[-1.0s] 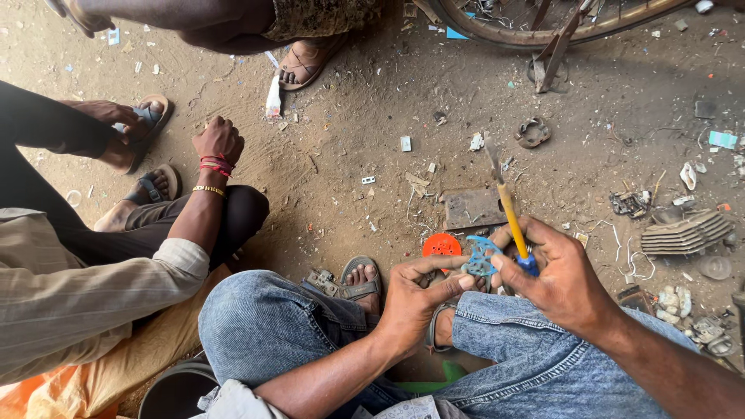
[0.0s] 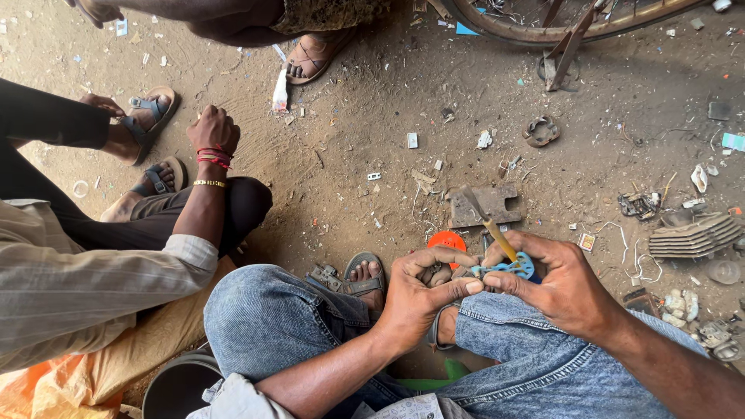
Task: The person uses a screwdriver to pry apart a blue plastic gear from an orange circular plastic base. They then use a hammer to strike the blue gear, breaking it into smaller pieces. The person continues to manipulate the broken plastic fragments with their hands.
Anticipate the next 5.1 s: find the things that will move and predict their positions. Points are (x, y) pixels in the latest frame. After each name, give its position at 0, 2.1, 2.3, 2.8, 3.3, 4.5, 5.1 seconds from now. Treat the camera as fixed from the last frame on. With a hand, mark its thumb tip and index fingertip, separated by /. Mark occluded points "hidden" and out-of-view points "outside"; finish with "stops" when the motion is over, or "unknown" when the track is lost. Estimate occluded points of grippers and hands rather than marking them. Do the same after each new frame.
yellow and blue screwdriver: (499, 239) hidden (587, 174) (714, 177) (512, 217) (450, 240) (450, 240)
blue plastic gear: (503, 267) hidden (555, 218) (645, 205) (449, 211) stops
metal hammer: hidden hidden (556, 266) (556, 266) (556, 266) (549, 261) (480, 221)
left hand: (476, 288)/(472, 266) (229, 368)/(215, 374) (244, 345)/(241, 356) (641, 221)/(622, 204) (456, 209)/(451, 208) (453, 212)/(446, 212) (452, 216)/(443, 215)
right hand: (491, 285)/(485, 265) (443, 222)/(444, 212) (556, 217)/(561, 208) (669, 204)/(675, 196) (499, 222)/(504, 213) (539, 274)/(555, 270) (479, 233)/(481, 225)

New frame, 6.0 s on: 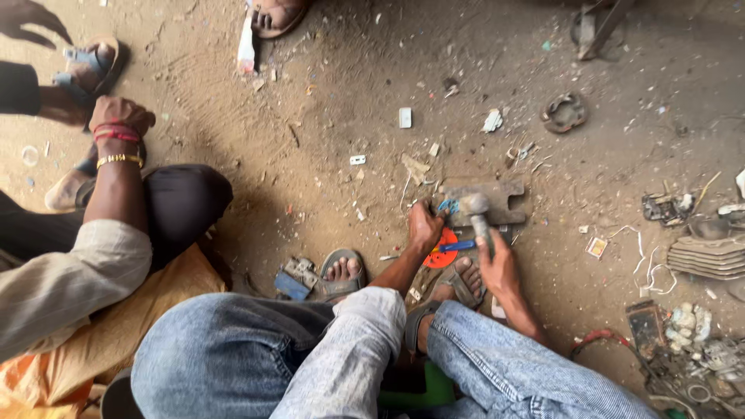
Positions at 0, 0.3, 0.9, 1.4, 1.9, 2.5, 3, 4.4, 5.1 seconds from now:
blue plastic gear: (448, 206) (449, 203) (439, 210) (431, 192) stops
metal hammer: (480, 225) (479, 226) (469, 228) (542, 240) (546, 244) (550, 250) (556, 249) (484, 223) (546, 253)
left hand: (447, 205)/(437, 206) (447, 206)/(437, 207) (441, 208)/(431, 208) (423, 189)/(417, 172) (410, 284)/(411, 273) (441, 239)/(435, 240) (466, 216)/(459, 215) (410, 205)/(404, 197) (390, 158)/(382, 162)
right hand: (477, 233)/(488, 219) (479, 238)/(487, 225) (470, 235)/(476, 222) (534, 257)/(550, 245) (529, 270)/(553, 255) (528, 271)/(552, 258) (536, 268)/(552, 260) (485, 237)/(484, 235) (539, 286)/(549, 273)

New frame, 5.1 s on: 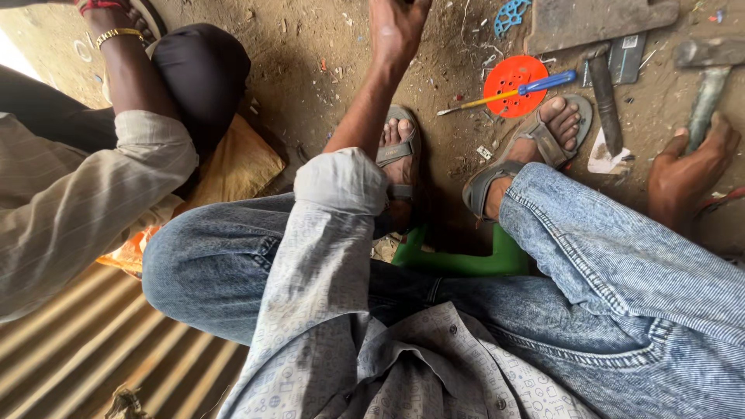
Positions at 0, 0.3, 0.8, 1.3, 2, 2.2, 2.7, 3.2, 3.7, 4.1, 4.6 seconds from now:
metal hammer: (708, 93) (703, 88) (706, 94) (700, 104) (675, 106) (603, 93) (583, 65) (581, 64) (594, 64) (688, 83) (697, 115)
small blue plastic fragment: hidden hidden hidden hidden (550, 31) (547, 28) (547, 28) (547, 28) (547, 28) (560, 32) (573, 57)
left hand: outside (452, 62)/(450, 63) (462, 229)/(470, 225) (476, 182)/(478, 170) (542, 23)/(526, 37) (505, 14)/(494, 32) (469, 35)/(462, 48) (468, 43)/(462, 64) (468, 44)/(462, 63) (548, 52)/(558, 22) (564, 47)/(567, 27)
right hand: (682, 147)/(706, 125) (679, 150)/(704, 124) (671, 147)/(710, 130) (667, 148)/(706, 133) (664, 137)/(682, 116) (608, 129)/(625, 95) (584, 104)/(602, 65) (588, 105)/(603, 67) (596, 103)/(613, 62) (672, 120)/(702, 90) (659, 106)/(683, 67)

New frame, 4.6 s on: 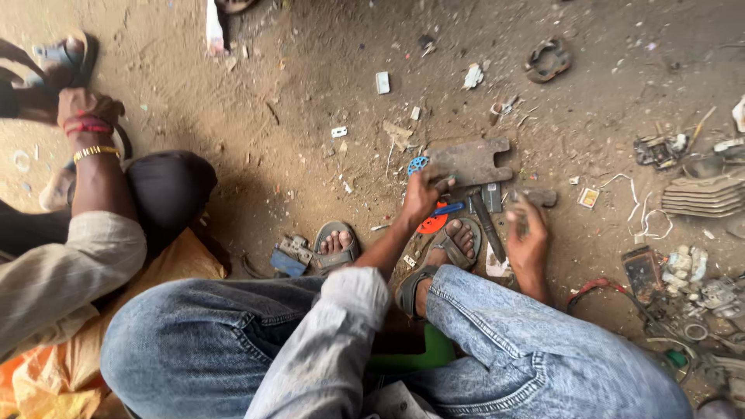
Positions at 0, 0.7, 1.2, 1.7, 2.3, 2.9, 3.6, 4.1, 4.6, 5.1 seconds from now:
small blue plastic fragment: (461, 185) (473, 207) (461, 209) (446, 206) (427, 203) (457, 222) (467, 215) (467, 217) (487, 195) (477, 224)
left hand: (456, 179)/(456, 169) (473, 211)/(473, 198) (463, 210)/(464, 203) (439, 198)/(438, 195) (418, 193)/(436, 192) (456, 212)/(459, 204) (462, 214)/(469, 203) (458, 213)/(466, 203) (422, 201)/(463, 190) (102, 313)/(136, 293)
right hand: (513, 219)/(520, 197) (480, 211)/(478, 205) (466, 215)/(469, 209) (459, 179)/(460, 171) (448, 207)/(450, 201) (460, 233)/(462, 223) (471, 218)/(474, 209) (466, 224)/(471, 217) (495, 204)/(493, 194) (322, 237)/(321, 224)

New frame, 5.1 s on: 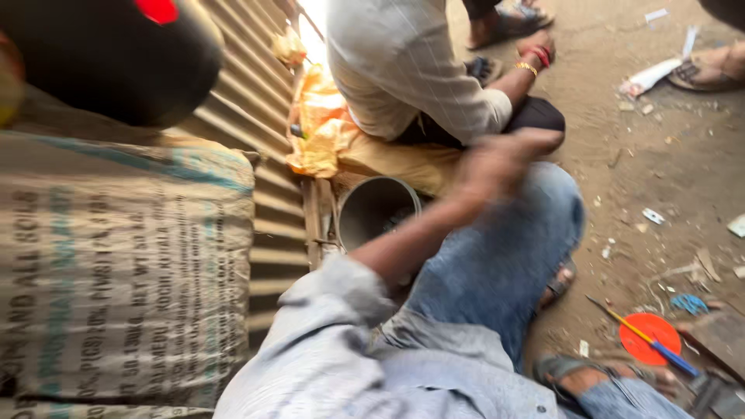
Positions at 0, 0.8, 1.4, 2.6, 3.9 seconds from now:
left hand: (524, 153)/(534, 165) (546, 236)/(542, 225) outside outside outside
right hand: (649, 275)/(652, 267) outside outside outside outside

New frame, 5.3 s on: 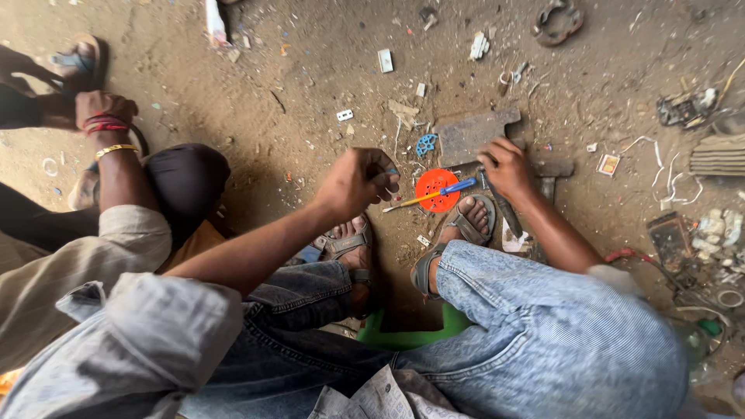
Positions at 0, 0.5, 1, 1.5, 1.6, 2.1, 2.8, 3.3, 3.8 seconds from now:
metal hammer: (548, 186) (548, 186) (548, 186) (548, 186) (548, 186) (548, 186) (554, 195) (493, 163) (489, 161)
small blue plastic fragment: (392, 178) (308, 150) (348, 174) hidden hidden hidden hidden (457, 136) (457, 132)
left hand: (395, 179)/(393, 182) (307, 155)/(311, 158) (342, 159)/(364, 165) (245, 251)/(255, 242) (175, 316)/(186, 315) (157, 319)/(154, 324) (451, 143)/(443, 144) (451, 140)/(450, 136) (432, 133)/(428, 127)
right hand: (479, 156)/(479, 150) (475, 149)/(469, 148) (408, 169)/(405, 168) (473, 159)/(469, 156) (497, 164)/(495, 159) (545, 176)/(543, 172) (543, 214)/(555, 214) (494, 179)/(500, 163) (487, 177)/(496, 155)

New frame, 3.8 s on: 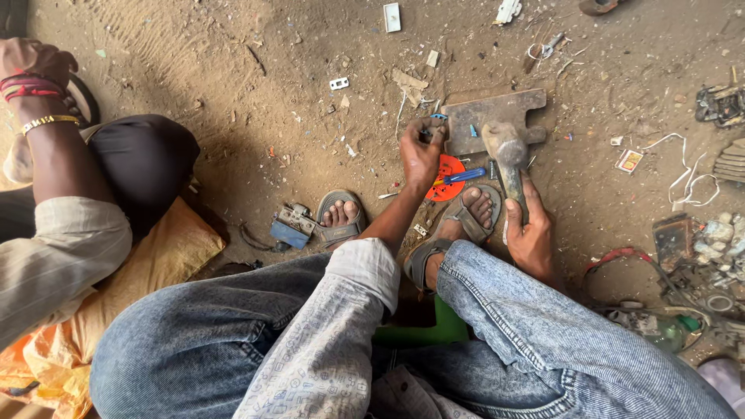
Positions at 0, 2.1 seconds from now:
metal hammer: (511, 175) (558, 182)
left hand: (442, 129)/(438, 122) (501, 149)/(502, 123)

